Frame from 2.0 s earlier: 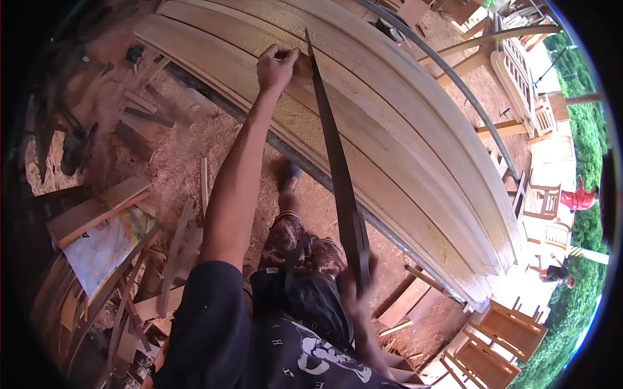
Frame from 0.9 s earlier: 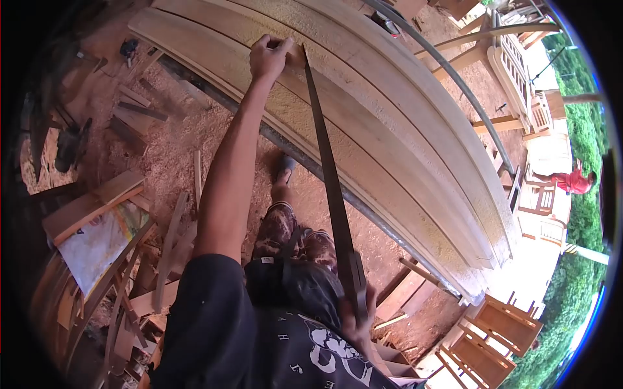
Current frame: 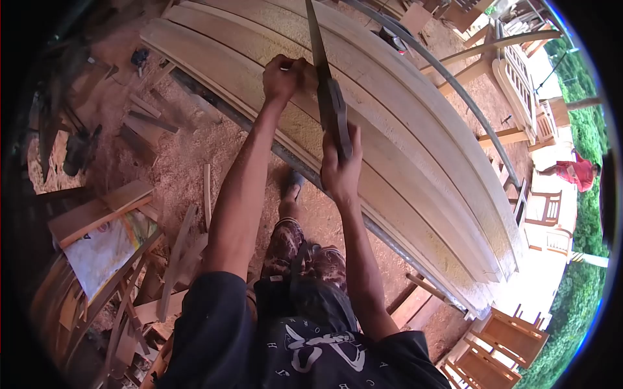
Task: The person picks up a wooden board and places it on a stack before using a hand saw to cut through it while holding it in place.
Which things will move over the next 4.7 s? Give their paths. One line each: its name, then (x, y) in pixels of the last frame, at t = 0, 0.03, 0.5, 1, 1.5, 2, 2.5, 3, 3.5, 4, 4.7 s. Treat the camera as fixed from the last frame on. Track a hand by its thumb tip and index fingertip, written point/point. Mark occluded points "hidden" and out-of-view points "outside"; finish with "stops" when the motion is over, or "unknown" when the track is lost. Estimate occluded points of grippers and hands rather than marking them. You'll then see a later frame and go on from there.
hand saw with dark handle: (324, 80) (322, 66) (343, 210) (338, 196) (332, 108) (323, 63) (331, 137) (343, 214) (336, 173) (324, 85) (335, 75)
left hand: (305, 60)/(295, 64) (304, 60)/(295, 65) (303, 60)/(295, 65) (302, 58)/(294, 64) (306, 60)/(300, 65) (303, 60)/(296, 65) (302, 57)/(295, 63) (303, 58)/(295, 63) (302, 59)/(294, 60) (303, 59)/(296, 63) (290, 62)/(291, 66)
right hand: (332, 136)/(339, 123) (332, 126)/(339, 114) (353, 321)/(369, 297) (348, 298)/(359, 275) (337, 167)/(347, 148) (328, 104)/(336, 96) (344, 224)/(351, 206) (357, 330)/(371, 307) (347, 278)/(359, 257) (333, 142)/(340, 132) (326, 109)/(344, 93)

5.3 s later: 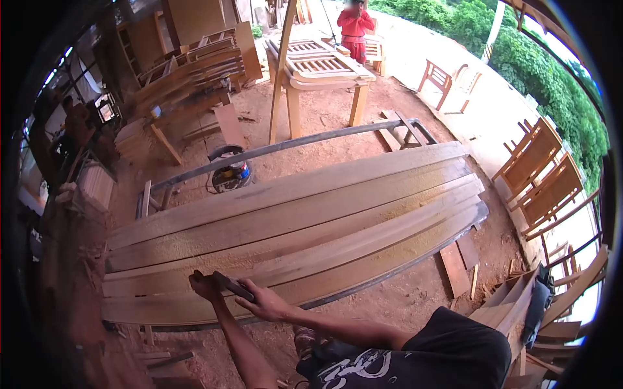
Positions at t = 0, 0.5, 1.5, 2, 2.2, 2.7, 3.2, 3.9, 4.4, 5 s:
hand saw with dark handle: (226, 282) (287, 313) (260, 301) (219, 282) (295, 314) (248, 299) (215, 284) (239, 297) (216, 281) (223, 283)
left hand: (194, 270)/(201, 276) (196, 271)/(192, 274) stops
right hand: (238, 299)/(240, 282) (349, 342)/(341, 328) (313, 326)/(305, 313) (246, 299)/(246, 289) (356, 344)/(351, 330) (286, 319)/(282, 307) (238, 297)/(240, 288) (273, 316)/(272, 305) (242, 297)/(244, 289) (249, 298)/(251, 290)

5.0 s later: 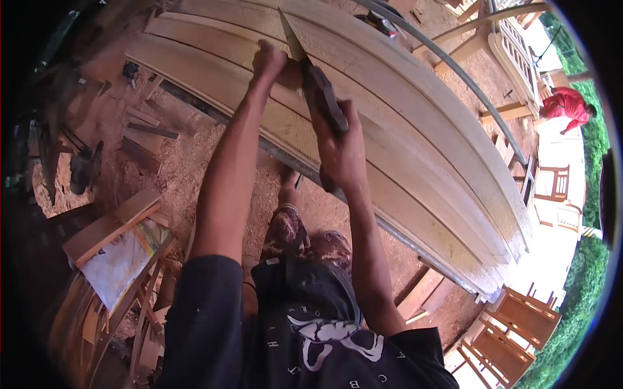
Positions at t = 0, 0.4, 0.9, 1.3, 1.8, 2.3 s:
hand saw with dark handle: (309, 70) (337, 209) (328, 171) (303, 64) (346, 216) (480, 88)
left hand: (275, 56)/(258, 47) (275, 56)/(260, 50) (275, 55)/(261, 48) (275, 55)/(263, 49) (276, 56)/(262, 49) (286, 53)/(281, 57)
right hand: (318, 116)/(330, 111) (363, 307)/(374, 286) (347, 264)/(360, 241) (314, 123)/(326, 117) (388, 346)/(405, 320) (535, 219)/(539, 205)

